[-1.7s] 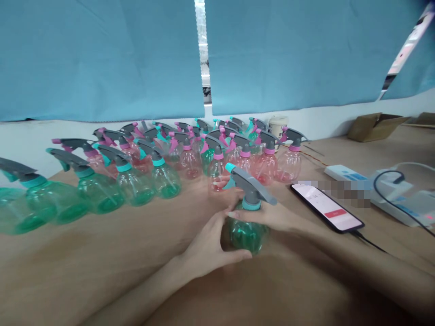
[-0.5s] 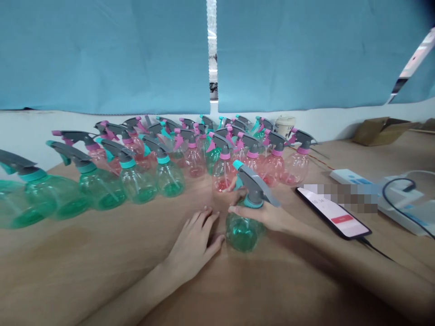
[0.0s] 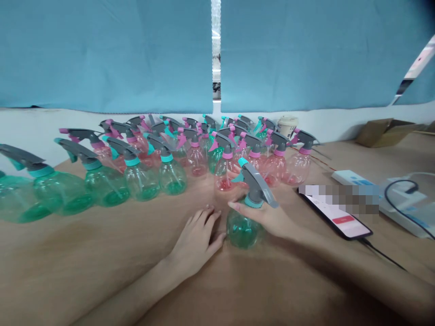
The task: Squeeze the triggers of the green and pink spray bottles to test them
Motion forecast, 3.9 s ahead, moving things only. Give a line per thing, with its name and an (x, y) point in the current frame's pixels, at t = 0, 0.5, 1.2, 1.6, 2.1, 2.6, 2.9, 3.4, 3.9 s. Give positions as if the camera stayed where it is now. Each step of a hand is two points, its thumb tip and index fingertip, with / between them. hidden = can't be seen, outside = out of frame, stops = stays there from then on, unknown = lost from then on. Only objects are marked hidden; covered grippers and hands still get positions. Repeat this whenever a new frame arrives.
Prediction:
right hand: (233, 206)/(232, 190) (233, 206)/(233, 198) (233, 205)/(234, 206) (234, 206)/(235, 207) (233, 205)/(235, 206) (234, 206)/(236, 204) (235, 209)/(236, 201) (237, 212)/(239, 203) (236, 210)/(236, 210)

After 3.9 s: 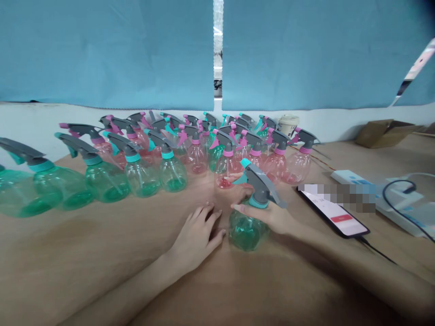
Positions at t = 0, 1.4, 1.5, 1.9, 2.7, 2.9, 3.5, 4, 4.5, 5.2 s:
green spray bottle: (251, 216) (251, 215) (250, 215) (251, 217) (254, 217) (254, 216) (253, 208) stops
right hand: (236, 207)/(236, 207) (236, 206)/(236, 207) (235, 206)/(236, 207) (236, 208)/(234, 207) (239, 214)/(238, 211) (244, 208)/(235, 204) (243, 205)/(230, 180) (242, 200)/(239, 192) (240, 197)/(240, 188) (239, 193)/(238, 191)

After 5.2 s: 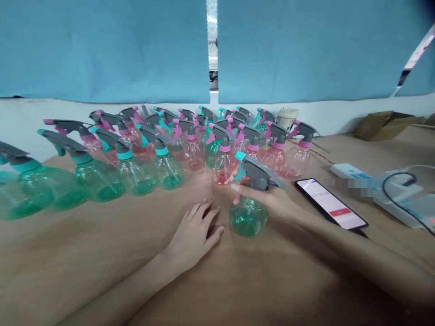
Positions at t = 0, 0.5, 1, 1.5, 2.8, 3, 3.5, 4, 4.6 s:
right hand: (235, 190)/(235, 187) (235, 190)/(236, 190) (235, 187)/(234, 183) (236, 186)/(236, 191) (235, 188)/(240, 189) (237, 185)/(242, 192) (241, 188)/(242, 190) (233, 189)/(238, 185) (251, 212)/(251, 192)

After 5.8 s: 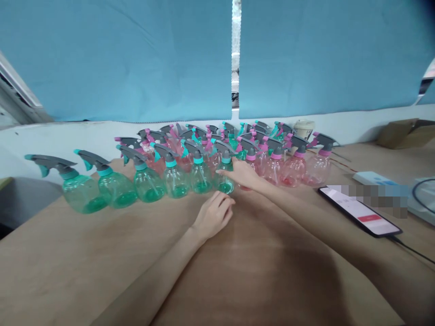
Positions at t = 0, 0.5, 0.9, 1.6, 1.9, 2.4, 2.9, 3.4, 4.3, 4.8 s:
pink spray bottle: (249, 166) (249, 166) (249, 166) (249, 170) (265, 196) (295, 216) (289, 198) (285, 192) stops
left hand: (228, 205)/(234, 206) (227, 205)/(233, 205) (228, 202)/(230, 199) (227, 200)/(228, 196) (251, 217)/(242, 195) (294, 243)/(278, 208) (284, 224)/(271, 203) (253, 221)/(251, 207) (255, 221)/(253, 208) (256, 221)/(254, 209)
right hand: (218, 171)/(231, 165) (221, 171)/(232, 161) (259, 166)/(261, 165) (243, 171)/(255, 166) (261, 202)/(271, 190) (306, 217)/(280, 183) (284, 179)/(278, 165) (272, 180)/(271, 176) (274, 175)/(273, 167) (272, 177)/(270, 172)

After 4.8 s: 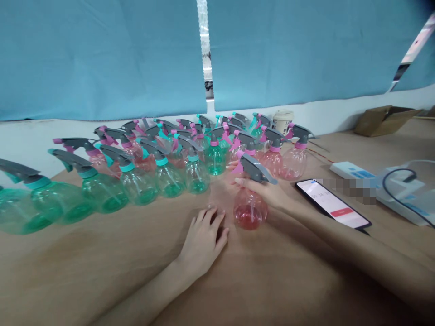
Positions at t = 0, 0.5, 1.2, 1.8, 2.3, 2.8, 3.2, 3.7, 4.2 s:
right hand: (238, 182)/(237, 175) (239, 180)/(235, 170) (239, 181)/(238, 176) (239, 181)/(240, 180) (239, 181)/(240, 179) (240, 180)/(240, 180) (240, 179)/(240, 176) (241, 177)/(247, 181) (242, 177)/(242, 177)

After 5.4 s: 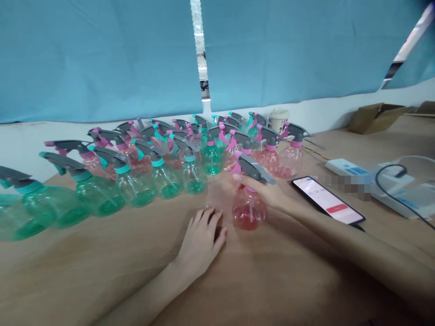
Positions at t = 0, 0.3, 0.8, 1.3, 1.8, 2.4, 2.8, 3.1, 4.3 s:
right hand: (238, 176)/(238, 176) (237, 176)/(241, 177) (239, 179)/(248, 182) (237, 180)/(237, 179) (229, 189)/(226, 182) (233, 190)/(233, 188) (235, 189)/(235, 188) (236, 190)/(236, 187) (239, 190)/(239, 184)

